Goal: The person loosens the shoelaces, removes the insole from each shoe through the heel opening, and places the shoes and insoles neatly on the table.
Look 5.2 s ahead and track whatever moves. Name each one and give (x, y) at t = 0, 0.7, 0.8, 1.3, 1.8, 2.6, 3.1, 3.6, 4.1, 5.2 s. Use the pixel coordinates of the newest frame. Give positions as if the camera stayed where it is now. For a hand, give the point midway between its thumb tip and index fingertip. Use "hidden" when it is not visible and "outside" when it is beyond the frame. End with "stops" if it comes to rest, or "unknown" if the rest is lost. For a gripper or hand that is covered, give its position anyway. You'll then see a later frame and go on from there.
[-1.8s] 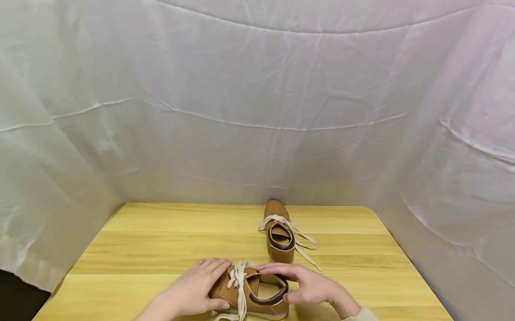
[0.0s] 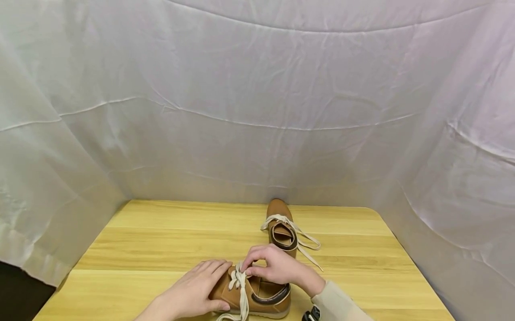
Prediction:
cream shoelace: (242, 284) (243, 284) (243, 284) (244, 283) (244, 281) (244, 278) (245, 275) (246, 272) (246, 270) (250, 263)
right hand: (245, 272) (245, 268) (244, 268) (244, 265) (245, 261) (248, 253) (251, 249) (252, 245) (255, 243) (263, 233)

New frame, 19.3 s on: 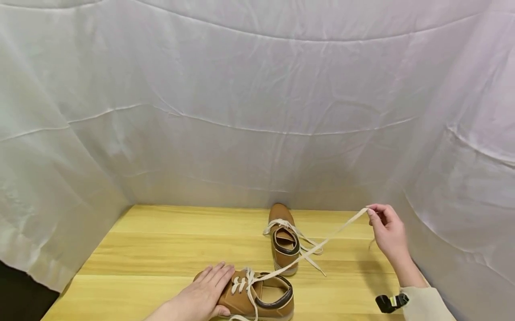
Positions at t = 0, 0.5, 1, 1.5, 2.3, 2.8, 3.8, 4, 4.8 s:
cream shoelace: (309, 252) (299, 274) (283, 275) (276, 274) (266, 277) (253, 282) (248, 284) (248, 284) (250, 280)
right hand: (369, 209) (330, 231) (295, 263) (286, 278) (275, 265) (258, 280) (252, 282) (252, 281) (257, 272)

